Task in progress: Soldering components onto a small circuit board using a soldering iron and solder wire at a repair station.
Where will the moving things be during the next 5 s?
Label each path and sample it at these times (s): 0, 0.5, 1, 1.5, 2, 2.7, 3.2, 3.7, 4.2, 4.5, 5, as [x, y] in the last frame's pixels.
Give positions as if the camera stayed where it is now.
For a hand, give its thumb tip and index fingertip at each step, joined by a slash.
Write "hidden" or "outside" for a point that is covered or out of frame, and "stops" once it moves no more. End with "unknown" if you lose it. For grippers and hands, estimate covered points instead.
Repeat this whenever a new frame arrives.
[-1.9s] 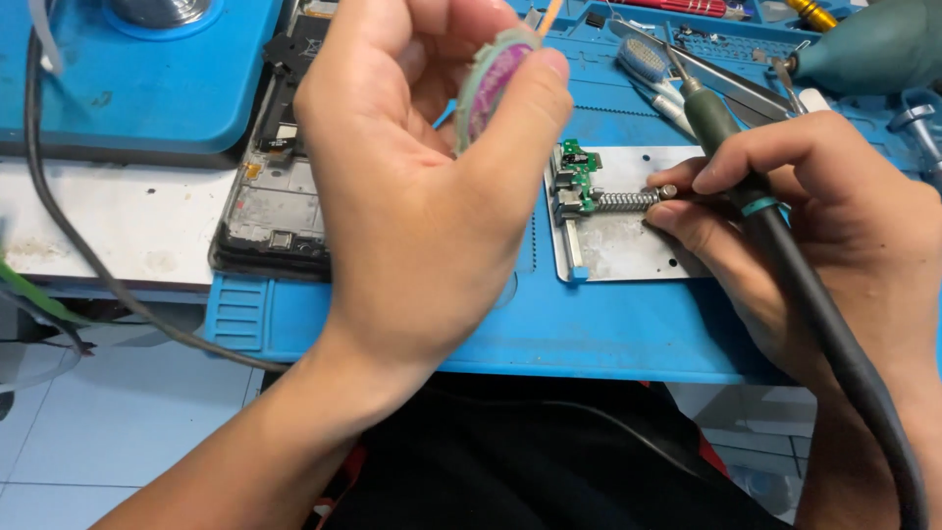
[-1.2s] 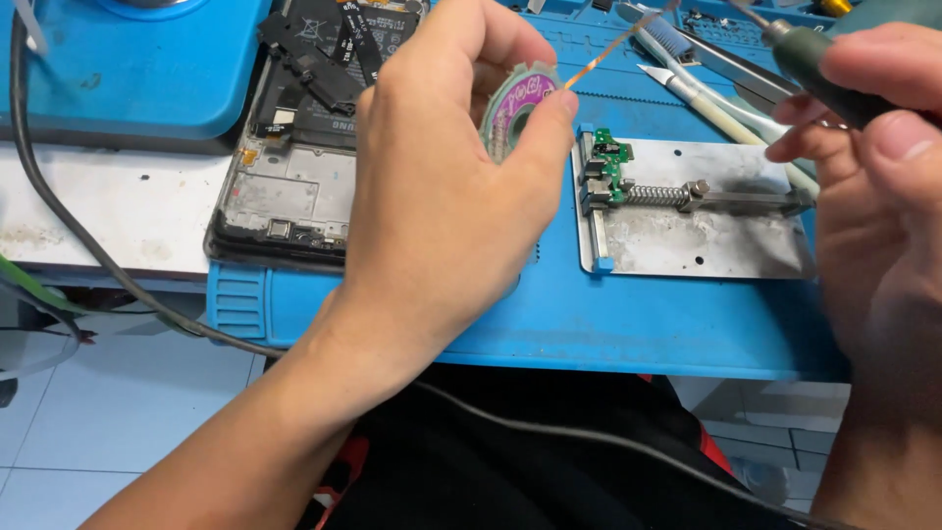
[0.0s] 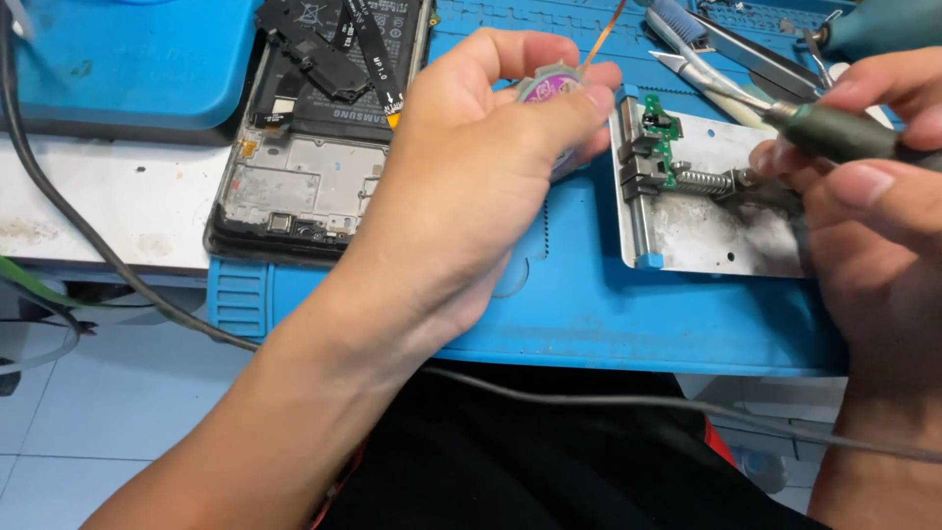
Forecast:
soldering iron with dark green handle: [861, 141] [869, 157] [861, 173] [848, 185] [846, 185] [848, 185] [846, 185] [884, 89] [829, 162] stops
desoldering wick spool with purple label: [553, 112] [575, 203] [575, 203] [575, 203] [575, 203] [575, 203] [575, 203] [575, 203] [575, 203] [575, 203] [566, 148]
small green circuit board: [658, 138] [676, 138] [634, 180] stops
left hand: [606, 91]/[575, 60] [625, 134]/[563, 80] [619, 143]/[540, 54] [617, 143]/[538, 50] [618, 141]/[543, 49] [618, 140]/[546, 50] [616, 142]/[547, 48] [610, 142]/[543, 52] [594, 145]/[532, 29] [602, 112]/outside [574, 127]/[587, 64]
right hand: [849, 179]/[909, 121] [863, 195]/[846, 120] [848, 211]/[838, 129] [829, 221]/[821, 132] [834, 220]/[895, 154] [834, 223]/[900, 156] [834, 226]/[899, 156] [920, 148]/[896, 70] [730, 207]/[790, 162] [733, 207]/[797, 161] [736, 215]/[799, 172]

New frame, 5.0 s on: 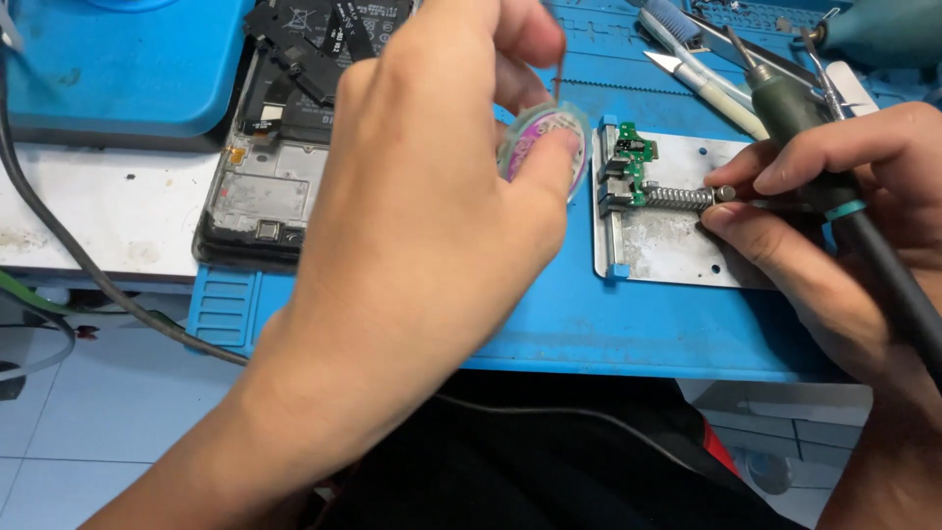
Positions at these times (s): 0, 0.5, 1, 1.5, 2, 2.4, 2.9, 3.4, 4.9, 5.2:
soldering iron with dark green handle: [817, 159] [857, 120] [831, 187] [786, 234] [776, 237] [780, 234] [782, 231] [778, 233] [788, 215] [789, 206]
desoldering wick spool with purple label: [542, 150] [534, 164] [534, 158] [535, 164] [537, 165] [537, 169] [545, 168] [547, 167] [536, 150] [537, 155]
metal spring-clamp circuit board holder: [695, 211] [690, 236] stops
left hand: [546, 130]/[554, 65] [569, 173]/[585, 174] [579, 178]/[565, 191] [587, 180]/[562, 198] [582, 181]/[562, 202] [583, 179]/[574, 192] [578, 178]/[577, 188] [574, 180]/[575, 188] [567, 165]/[570, 177] [567, 170]/[571, 184]
right hand: [723, 211]/[784, 167] [794, 185]/[803, 138] [845, 231]/[853, 187] [747, 257]/[791, 192] [738, 259]/[780, 200] [745, 257]/[787, 197] [747, 256]/[792, 197] [739, 258]/[783, 198] [745, 247]/[784, 176] [752, 242]/[788, 171]

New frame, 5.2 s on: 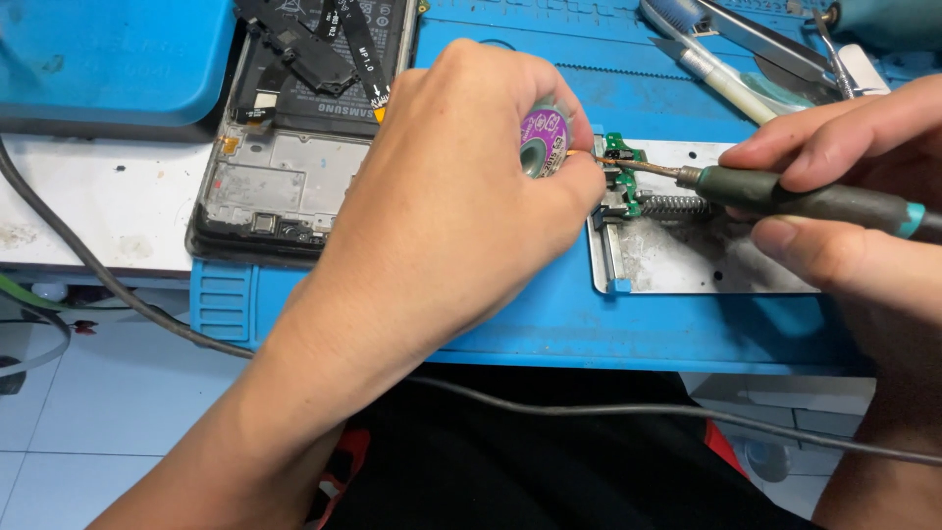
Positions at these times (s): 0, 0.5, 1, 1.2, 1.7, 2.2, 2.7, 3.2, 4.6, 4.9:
left hand: [576, 158]/[579, 173] [579, 161]/[582, 180] [579, 163]/[585, 181] [576, 164]/[586, 183] [579, 166]/[584, 180] [579, 166]/[586, 178] [578, 165]/[585, 177] [580, 164]/[586, 144] [584, 171]/[584, 136] [580, 167]/[587, 136]
right hand: [765, 234]/[804, 161] [760, 240]/[799, 170] [760, 238]/[799, 168] [760, 237]/[803, 167] [761, 236]/[801, 167] [755, 238]/[798, 171] [755, 239]/[799, 173] stops

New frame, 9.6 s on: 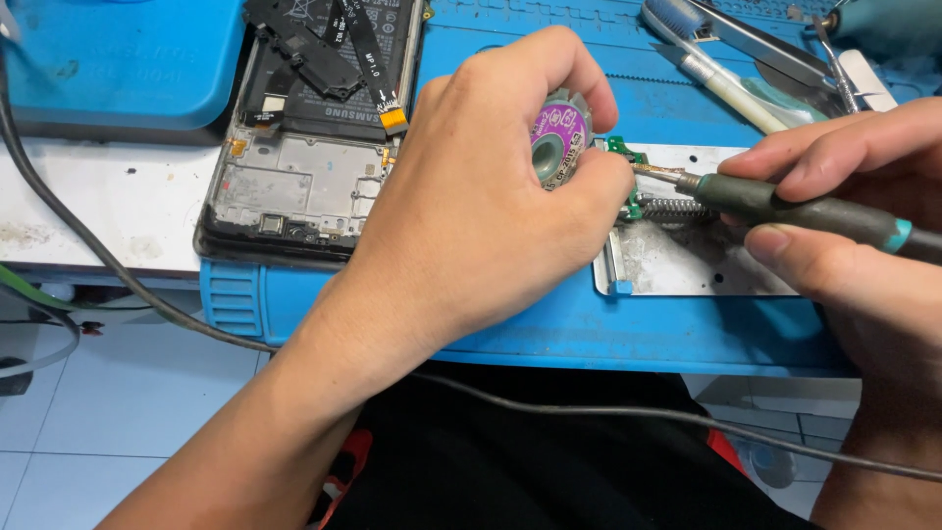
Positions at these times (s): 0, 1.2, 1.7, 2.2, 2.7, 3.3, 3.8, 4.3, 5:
soldering iron with dark green handle: [801, 209] [796, 214] [796, 213] [796, 214] [797, 215] [798, 216] [854, 178] [888, 139] [896, 121]
desoldering wick spool with purple label: [558, 143] [557, 146] [558, 144] [558, 146] [560, 146] [558, 147] [548, 128] [543, 109] [559, 129]
left hand: [594, 161]/[595, 143] [592, 165]/[593, 147] [593, 166]/[595, 149] [597, 164]/[598, 150] [597, 164]/[598, 150] [596, 168]/[597, 154] [590, 151]/[591, 126] [549, 141]/[583, 57] [571, 138]/[615, 98]
right hand: [755, 240]/[800, 171] [749, 246]/[797, 174] [752, 243]/[800, 175] [749, 246]/[797, 178] [752, 245]/[797, 177] [754, 245]/[801, 182] [838, 220]/[888, 151] [860, 186]/[907, 119] [780, 150]/[833, 110]

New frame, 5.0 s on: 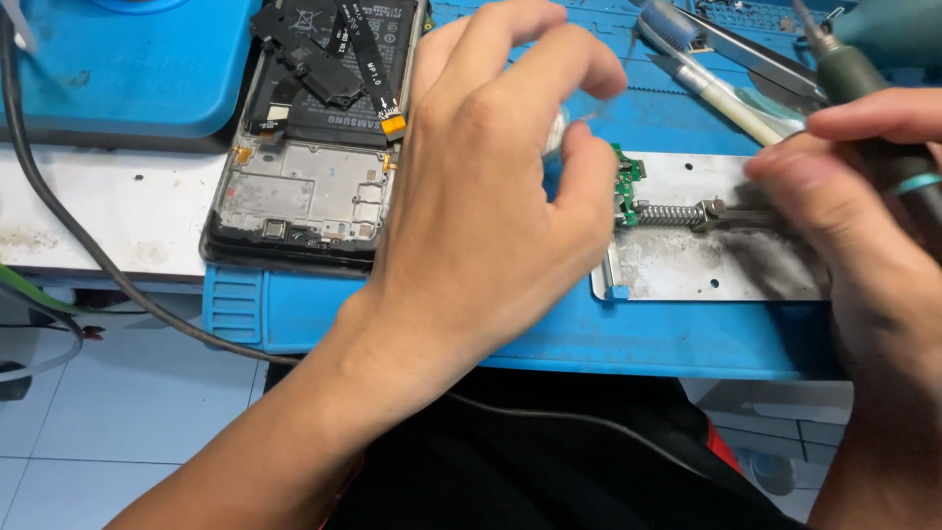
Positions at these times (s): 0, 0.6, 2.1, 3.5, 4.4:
soldering iron with dark green handle: [880, 130] [795, 159] [871, 146] [756, 70] [875, 47]
metal spring-clamp circuit board holder: [706, 228] [696, 233] [730, 226] [701, 240] [717, 234]
small green circuit board: [627, 177] [627, 177] [679, 137] [644, 142] [697, 94]
left hand: [566, 144]/[608, 106] [654, 226]/[660, 38] [656, 182]/[632, 171] [630, 188]/[606, 174] [668, 172]/[637, 157]
right hand: [770, 157]/[820, 119] [689, 233]/[753, 166] [729, 191]/[798, 154] [662, 153]/[720, 91] [699, 111]/[832, 34]

